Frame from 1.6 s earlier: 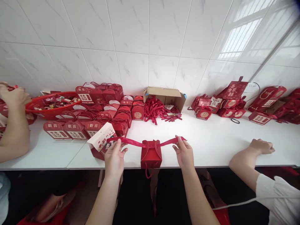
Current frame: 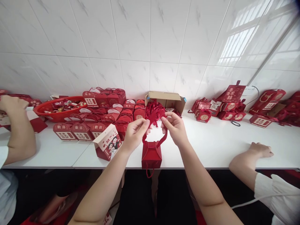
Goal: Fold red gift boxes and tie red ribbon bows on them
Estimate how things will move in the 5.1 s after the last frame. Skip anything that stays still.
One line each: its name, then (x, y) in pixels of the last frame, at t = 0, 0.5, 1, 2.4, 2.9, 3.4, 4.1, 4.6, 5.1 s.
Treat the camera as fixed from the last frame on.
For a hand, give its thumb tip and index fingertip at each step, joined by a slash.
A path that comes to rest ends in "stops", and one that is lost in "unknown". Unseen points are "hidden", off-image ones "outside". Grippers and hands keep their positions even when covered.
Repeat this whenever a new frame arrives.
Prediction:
red satin ribbon: (151, 144) (149, 130) (152, 132) (152, 150) (157, 147) (153, 146) stops
left hand: (150, 121)/(152, 129) (146, 127)/(147, 120) (137, 130)/(135, 123) (144, 146)/(138, 154) (157, 150)/(156, 148) (149, 144)/(146, 142) (150, 145)/(147, 152) (151, 143)/(150, 142) (149, 149)/(148, 149)
right hand: (163, 118)/(161, 117) (156, 131)/(150, 132) (172, 132)/(168, 127) (162, 150)/(167, 155) (164, 145)/(165, 155) (153, 146)/(151, 147) (152, 146)/(149, 145) (151, 147)/(151, 153) (152, 148)/(151, 147)

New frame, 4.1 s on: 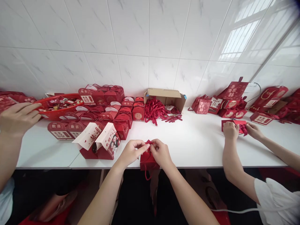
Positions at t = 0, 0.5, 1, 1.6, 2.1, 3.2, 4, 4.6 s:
red satin ribbon: (150, 146) (151, 144) (150, 145) (149, 146) (151, 147) (151, 149) (150, 151) (148, 154)
left hand: (149, 145)/(146, 153) (151, 143)/(149, 142) (148, 149)/(147, 149) (147, 148)/(146, 150) (148, 148)/(150, 147) (148, 151)/(152, 148) (147, 153)/(152, 150) (148, 152)/(151, 153)
right hand: (152, 145)/(148, 145) (150, 146)/(151, 153) (152, 148)/(150, 147) (152, 148)/(149, 152) (158, 147)/(153, 147) (154, 150)/(152, 149) (155, 150)/(151, 151) (154, 152)/(147, 152)

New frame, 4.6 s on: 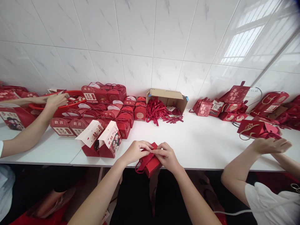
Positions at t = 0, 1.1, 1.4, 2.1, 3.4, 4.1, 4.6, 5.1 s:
red satin ribbon: (150, 154) (152, 148) (154, 150) (156, 152) (153, 153) (158, 153) stops
left hand: (149, 151)/(153, 153) (151, 145)/(152, 146) (151, 146)/(152, 147) (152, 147)/(152, 148) (151, 147)/(151, 150) (157, 148)/(157, 150) (156, 152)/(155, 153) (158, 151)/(157, 151)
right hand: (155, 152)/(149, 151) (158, 148)/(150, 150) (161, 147)/(158, 141) (166, 158)/(165, 157) (159, 155)/(150, 156) (163, 151)/(157, 151) (168, 149)/(163, 149) (167, 146)/(162, 144)

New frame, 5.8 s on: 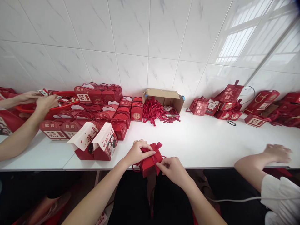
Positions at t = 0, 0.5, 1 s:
left hand: (155, 152)/(153, 154) (154, 149)/(153, 148) (148, 144)/(153, 141)
right hand: (157, 163)/(163, 174) (157, 163)/(162, 172) (149, 153)/(149, 153)

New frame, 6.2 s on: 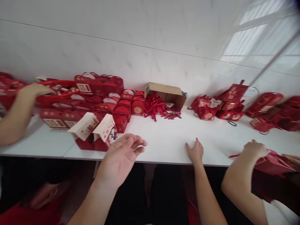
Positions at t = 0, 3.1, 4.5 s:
right hand: (187, 143)/(197, 138) (182, 145)/(192, 142) (184, 146)/(191, 143)

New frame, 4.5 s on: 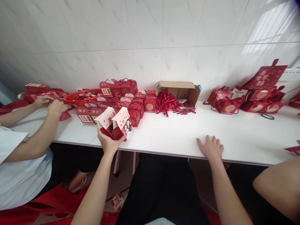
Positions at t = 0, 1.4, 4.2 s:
red cartoon gift box with cream flaps: (121, 125) (151, 133) (162, 97)
red cartoon gift box with cream flaps: (106, 123) (137, 130) (159, 90)
left hand: (124, 136)/(98, 128) (135, 138)/(132, 130) (162, 105)/(164, 100)
right hand: (199, 139)/(208, 136) (153, 140)/(155, 129) (189, 86)/(190, 87)

